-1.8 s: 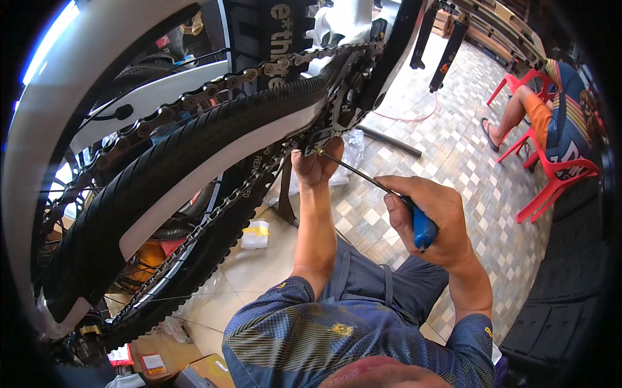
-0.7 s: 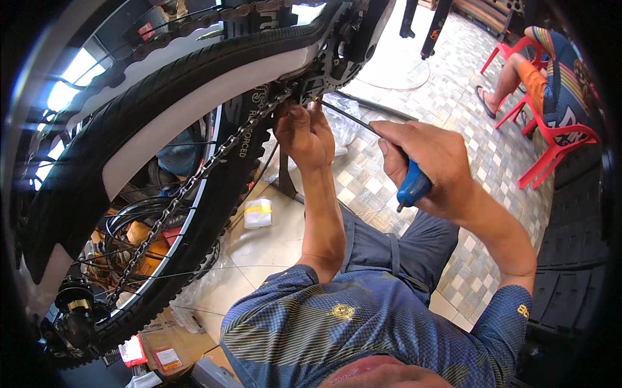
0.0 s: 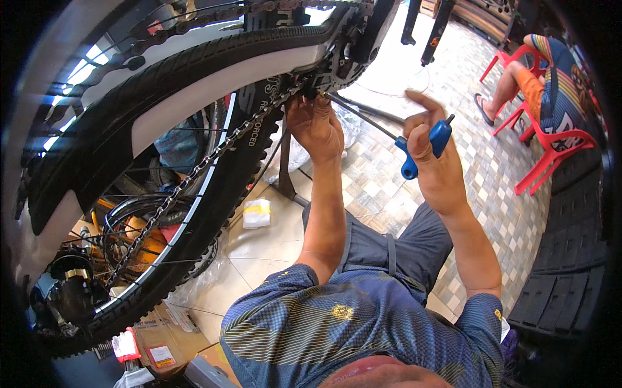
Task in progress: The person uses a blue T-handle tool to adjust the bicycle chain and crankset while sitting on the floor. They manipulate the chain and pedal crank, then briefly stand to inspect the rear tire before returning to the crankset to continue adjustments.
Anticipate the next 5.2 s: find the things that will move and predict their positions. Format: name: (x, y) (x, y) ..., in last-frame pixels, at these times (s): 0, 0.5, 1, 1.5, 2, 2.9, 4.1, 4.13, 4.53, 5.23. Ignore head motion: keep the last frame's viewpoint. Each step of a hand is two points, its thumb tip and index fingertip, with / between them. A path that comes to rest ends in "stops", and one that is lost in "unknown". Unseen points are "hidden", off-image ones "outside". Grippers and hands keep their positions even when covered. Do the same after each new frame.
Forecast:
blue T-handle hex wrench: (408, 147) (409, 139) (396, 167) (402, 161) (407, 151) (400, 154) (430, 172) (433, 172) (411, 151) (370, 141)
small black chain guide piece: (310, 90) (310, 91) (312, 90) (311, 86) (311, 86) (311, 86) (314, 120) (315, 121) (331, 135) (334, 134)
left hand: (327, 99)/(300, 80) (323, 98)/(302, 83) (321, 98)/(303, 84) (338, 131)/(358, 115) (338, 114)/(348, 107) (326, 111)/(337, 107) (280, 110)/(296, 94) (284, 111)/(297, 96) (309, 135)/(323, 116) (307, 138)/(323, 114)
right hand: (417, 133)/(408, 99) (422, 148)/(410, 113) (383, 165)/(387, 136) (415, 121)/(377, 146) (417, 183)/(421, 167) (414, 178)/(411, 153) (412, 168)/(406, 156) (414, 168)/(410, 155) (383, 162)/(386, 150) (334, 153)/(349, 127)

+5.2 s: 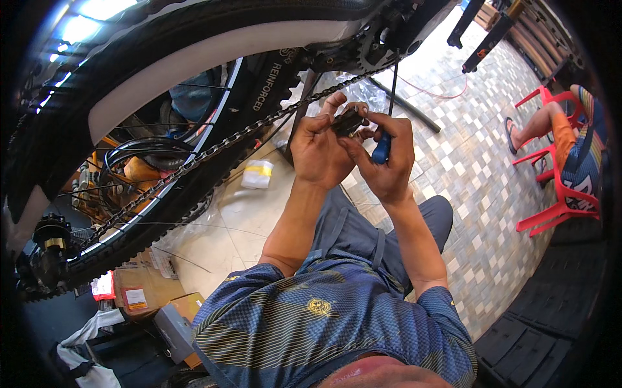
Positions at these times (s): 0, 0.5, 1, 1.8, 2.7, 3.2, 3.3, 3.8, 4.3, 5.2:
blue T-handle hex wrench: (385, 139) (380, 135) (369, 136) (365, 131) (367, 119) (368, 126) (368, 125) (383, 132) (462, 145) (396, 93)
small black chain guide piece: (347, 122) (349, 110) (338, 100) (334, 95) (344, 87) (344, 82) (344, 82) (343, 72) (334, 81) (356, 59)
left hand: (318, 118)/(342, 96) (324, 110)/(323, 89) (331, 114)/(315, 95) (331, 121)/(318, 100) (333, 111)/(323, 93) (330, 103)/(323, 87) (331, 100)/(322, 86) (333, 87)/(320, 79) (336, 87)/(328, 84) (363, 68)/(362, 56)
right hand: (344, 140)/(366, 117) (357, 128)/(363, 105) (346, 124)/(350, 100) (335, 119)/(351, 97) (347, 104)/(365, 86) (348, 105)/(360, 81) (348, 105)/(361, 84) (362, 108)/(369, 84) (448, 128)/(443, 108) (370, 79)/(379, 46)

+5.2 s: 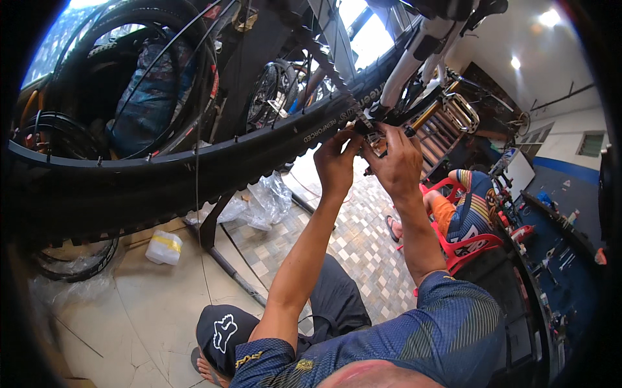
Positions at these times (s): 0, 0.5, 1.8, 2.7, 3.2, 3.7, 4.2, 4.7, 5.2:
blue T-handle hex wrench: (382, 152) (397, 147) (398, 151) (394, 149) stops
small black chain guide piece: (363, 129) (371, 130) (374, 129) stops
left hand: (358, 138)/(356, 132) (367, 143)/(361, 131) (370, 144)/(361, 126) (373, 141)/(364, 122) (373, 141)/(366, 119) (369, 143)/(362, 114) (369, 140)/(363, 118) (376, 137)/(368, 119) (375, 138)/(368, 120)
right hand: (367, 143)/(380, 125) (378, 140)/(388, 122) (380, 138)/(390, 121) stops

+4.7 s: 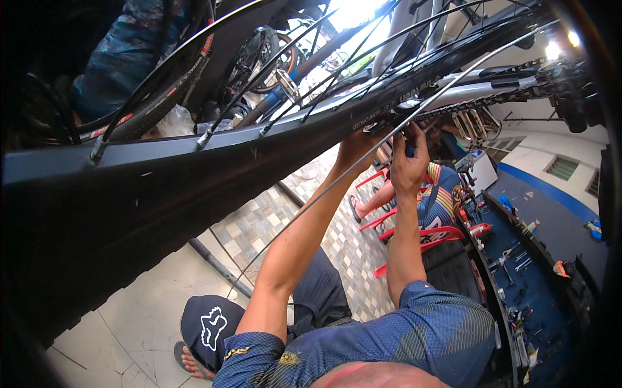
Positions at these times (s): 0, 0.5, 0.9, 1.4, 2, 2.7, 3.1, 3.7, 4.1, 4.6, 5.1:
blue T-handle hex wrench: (410, 149) (408, 150) (408, 149) (406, 150) (407, 149) (418, 140) (368, 208) (310, 275) (311, 272) (422, 193) (418, 183)
small black chain guide piece: (395, 123) (396, 122) (394, 122) (393, 121) (396, 122) (391, 120) (380, 116) (361, 123) (356, 122) (349, 121) (351, 119)
left hand: (392, 131)/(386, 112) (393, 133)/(388, 113) (390, 134)/(384, 114) (387, 130)/(384, 113) (388, 128)/(386, 113) (401, 133)/(389, 108) (389, 128)/(372, 113) (370, 132)/(359, 115) (365, 133)/(354, 117) (358, 132)/(347, 107) (358, 132)/(346, 104)
right hand: (399, 133)/(408, 118) (398, 131)/(406, 118) (397, 133)/(407, 119) (396, 132)/(407, 121) (399, 133)/(409, 119) (404, 128)/(408, 119) (396, 127)/(399, 117) (301, 279)/(298, 266) (309, 278)/(306, 265) (417, 205)/(425, 192) (413, 190)/(420, 180)

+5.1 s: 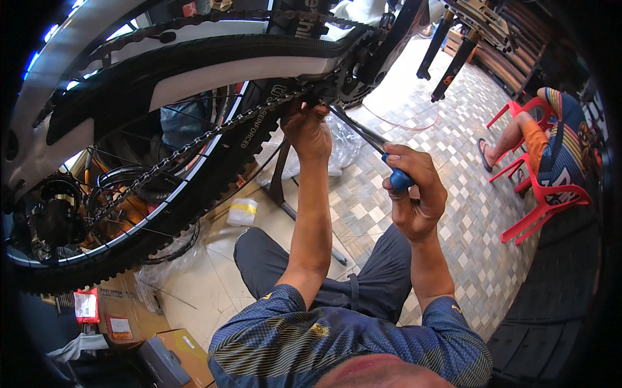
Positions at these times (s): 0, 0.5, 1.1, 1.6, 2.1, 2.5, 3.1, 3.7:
right hand: (383, 177)/(390, 160) (388, 190)/(392, 147) (395, 184)/(411, 146) (398, 184)/(415, 145) (403, 169)/(399, 145) (396, 190)/(406, 149) (395, 188)/(417, 147) (388, 192)/(404, 155)

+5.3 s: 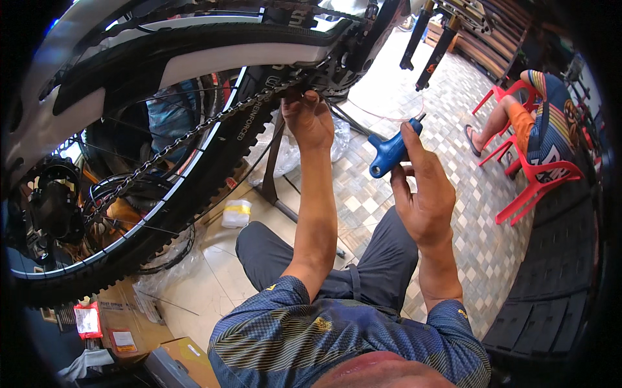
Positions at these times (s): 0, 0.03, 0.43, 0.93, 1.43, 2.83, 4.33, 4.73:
right hand: (397, 164)/(408, 127) (397, 163)/(408, 127) (385, 171)/(398, 138) (400, 152)/(414, 114) (385, 160)/(394, 126) (388, 160)/(408, 115) (386, 162)/(389, 134) (376, 159)/(398, 116)

